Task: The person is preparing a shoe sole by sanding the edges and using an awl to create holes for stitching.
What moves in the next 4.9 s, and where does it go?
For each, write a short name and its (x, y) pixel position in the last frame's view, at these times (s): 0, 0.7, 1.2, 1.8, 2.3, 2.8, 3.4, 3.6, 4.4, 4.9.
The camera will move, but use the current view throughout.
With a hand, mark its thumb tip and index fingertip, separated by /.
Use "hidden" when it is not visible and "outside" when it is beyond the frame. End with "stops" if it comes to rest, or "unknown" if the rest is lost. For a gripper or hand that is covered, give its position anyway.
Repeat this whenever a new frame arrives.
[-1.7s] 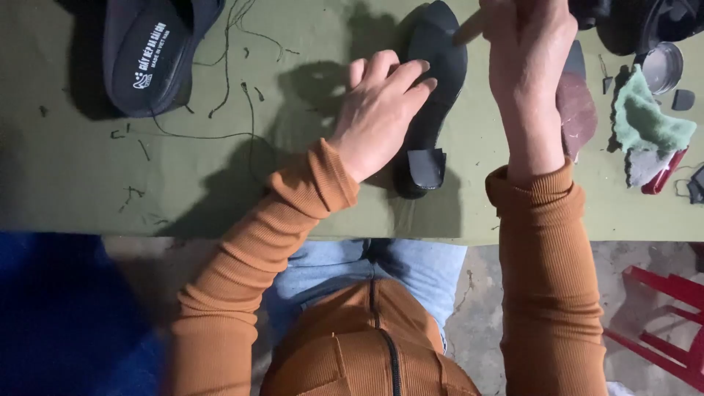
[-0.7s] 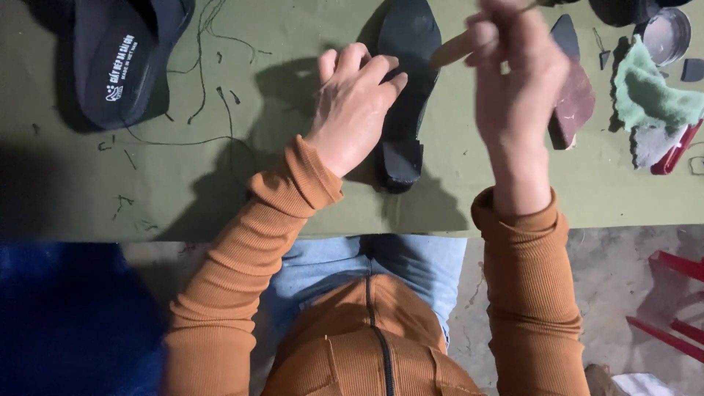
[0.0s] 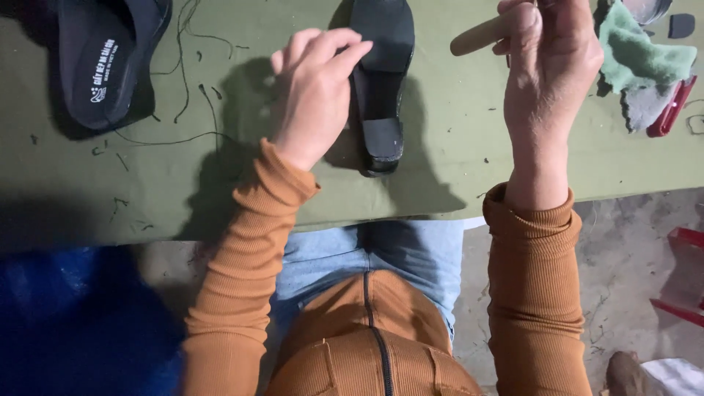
wooden-handled awl: (497, 29) outside outside (512, 48) (498, 62) (457, 45) outside outside outside outside
left hand: (335, 63)/(370, 48) (372, 54)/(367, 52) (367, 55)/(366, 47) (367, 69)/(354, 55) (373, 55)/(372, 43) (368, 46)/(361, 49) (367, 32)/(357, 47) (366, 44)/(357, 51) (341, 34)/(351, 60) (309, 48)/(319, 48)
right hand: (530, 0)/(514, 11) outside outside (502, 37)/(498, 37) (496, 54)/(491, 51) (492, 47)/(488, 43) outside outside outside (369, 2)/outside

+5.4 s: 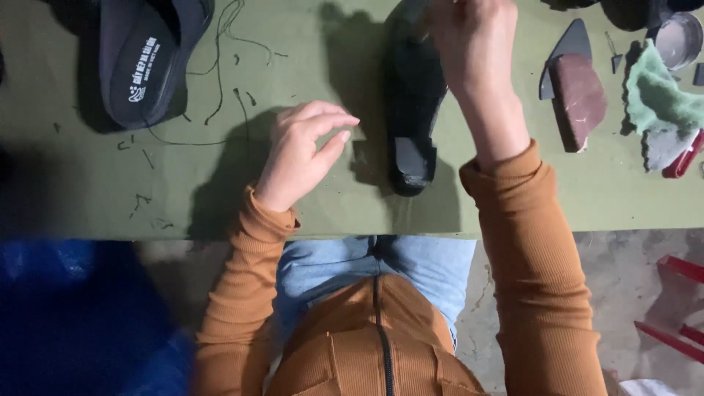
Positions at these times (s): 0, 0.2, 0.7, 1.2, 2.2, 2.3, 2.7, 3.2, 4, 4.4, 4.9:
wooden-handled awl: (427, 22) (485, 15) (595, 144) (568, 149) (572, 23) (597, 54) stops
reddish-brown sandpaper: (580, 99) (580, 99) (580, 99) (580, 99) (580, 99) (580, 99) (581, 81) (575, 89) (697, 40) (685, 41) (692, 41)
left hand: (345, 131)/(355, 124) (343, 138)/(353, 130) (374, 154)/(385, 146) (375, 165)/(389, 158) (426, 164)/(437, 159) (430, 164)/(441, 159) (441, 166)/(453, 161) (435, 165)/(449, 159) (403, 164)/(412, 158) (397, 159)/(409, 151) (399, 160)/(409, 151)
right hand: outside/(441, 6) outside/(516, 9) (569, 98)/(575, 83) (519, 106)/(534, 84) (479, 50)/(512, 57) (491, 46)/(533, 42) (574, 92)/(601, 90) (567, 109)/(599, 96) outside (671, 27)/outside (659, 45)/(696, 41)

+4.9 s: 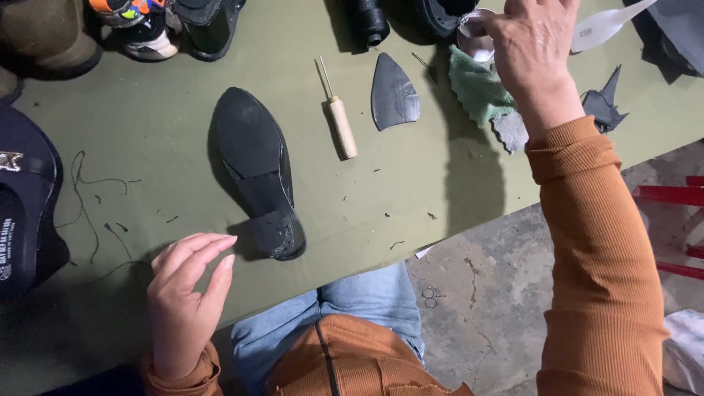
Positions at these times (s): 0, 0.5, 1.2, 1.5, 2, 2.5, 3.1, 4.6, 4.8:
reddish-brown sandpaper: (479, 40) (501, 23) (506, 24) (492, 18) (497, 46) (496, 15) (491, 25) (478, 19) (480, 42)
left hand: (227, 254)/(233, 242) (231, 254)/(238, 243) (237, 256)/(242, 243) (234, 259)/(240, 248) (238, 258)/(244, 245) (234, 263)/(241, 253) (239, 265)/(247, 253) (222, 276)/(227, 265) (229, 272)/(236, 260)
right hand: (459, 49)/(482, 39) (516, 15)/(506, 11) (525, 14)/(511, 11) (534, 7)/(525, 18) (522, 24)/(507, 27) (535, 2)/outside (486, 4)/(486, 10) (491, 32)/(479, 30) (483, 36)/(490, 32)

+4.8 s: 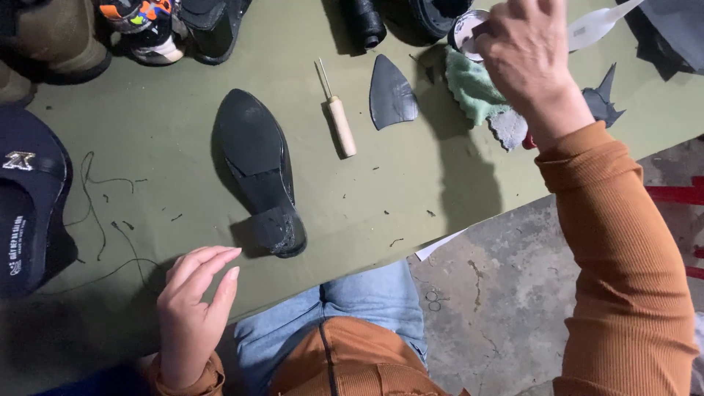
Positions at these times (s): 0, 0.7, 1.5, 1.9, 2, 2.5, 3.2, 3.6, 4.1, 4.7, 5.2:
reddish-brown sandpaper: (475, 42) (493, 25) (308, 126) (232, 115) (236, 132) (212, 125) (290, 133) (325, 187) (330, 199) (328, 180) (206, 140)
left hand: (231, 266)/(237, 253) (228, 275)/(235, 262) (208, 197)/(213, 174) (222, 172)/(231, 166) (219, 178)/(231, 162) (221, 174)/(231, 168) (228, 154)/(243, 159) (237, 154)/(244, 162) (220, 148)/(238, 155) (219, 144)/(230, 134) (241, 179)/(246, 155)
right hand: (477, 36)/(484, 32) (499, 8)/(495, 20) (304, 121)/(304, 122) (235, 113)/(237, 109) (250, 128)/(257, 140) (214, 113)/(231, 130) (300, 128)/(281, 107) (333, 180)/(310, 171) (323, 197)/(311, 194) (340, 162)/(326, 181) (208, 121)/(202, 140)

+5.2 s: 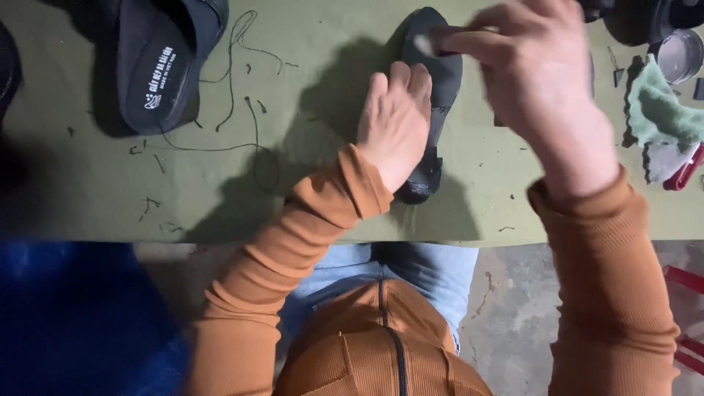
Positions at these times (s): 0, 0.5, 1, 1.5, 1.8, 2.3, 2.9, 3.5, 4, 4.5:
reddish-brown sandpaper: (442, 42) (448, 5) (466, 37) (502, 97) (477, 109) (502, 148) (478, 130) (417, 30) (518, 60) (481, 63)
left hand: (406, 103)/(416, 80) (399, 101)/(419, 82) (411, 76)/(423, 82) (394, 66)/(418, 74) (398, 65)/(417, 74) (392, 60)/(422, 73) (393, 61)/(424, 72) (339, 67)/(366, 69) (410, 98)/(423, 78) (409, 74)/(419, 74)
right hand: (461, 21)/(437, 40) outside (505, 30)/(465, 33) (521, 95)/(510, 60) (493, 101)/(476, 70) (495, 145)/(491, 138) (509, 121)/(467, 131) (451, 24)/(419, 32) (542, 61)/(512, 34) (507, 61)/(481, 33)

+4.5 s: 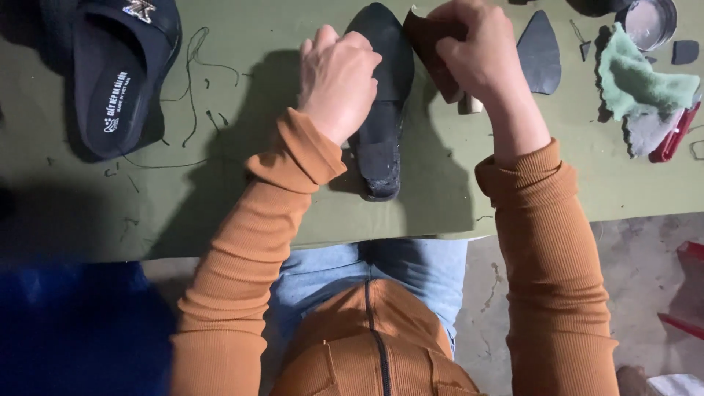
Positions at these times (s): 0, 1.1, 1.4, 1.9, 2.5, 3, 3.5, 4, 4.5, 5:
reddish-brown sandpaper: (432, 53) (470, 125) (421, 77) (397, 31) (499, 117) (500, 123) (504, 122) (499, 112) (451, 67) (434, 149)
black rubber half-sole piece: (385, 51) (385, 51) (385, 51) (385, 51) (387, 45) (383, 35) (383, 21) (384, 45) (385, 55) (386, 57)
left hand: (365, 72)/(376, 71) (368, 68)/(372, 46) (320, 107)/(323, 86) (313, 134)/(314, 113) (362, 84)/(371, 91) (375, 56)/(390, 69) (367, 40)/(384, 43) (360, 69)/(367, 100) (388, 109)/(385, 92) (372, 81)/(390, 94)
right hand: (457, 48)/(429, 23) (493, 129)/(468, 103) (421, 70)/(405, 74) (396, 29)/(377, 21) (514, 120)/(505, 92) (512, 125)/(505, 104) (519, 128)/(514, 103) (518, 117)/(508, 89) (464, 68)/(459, 39) (444, 138)/(414, 128)

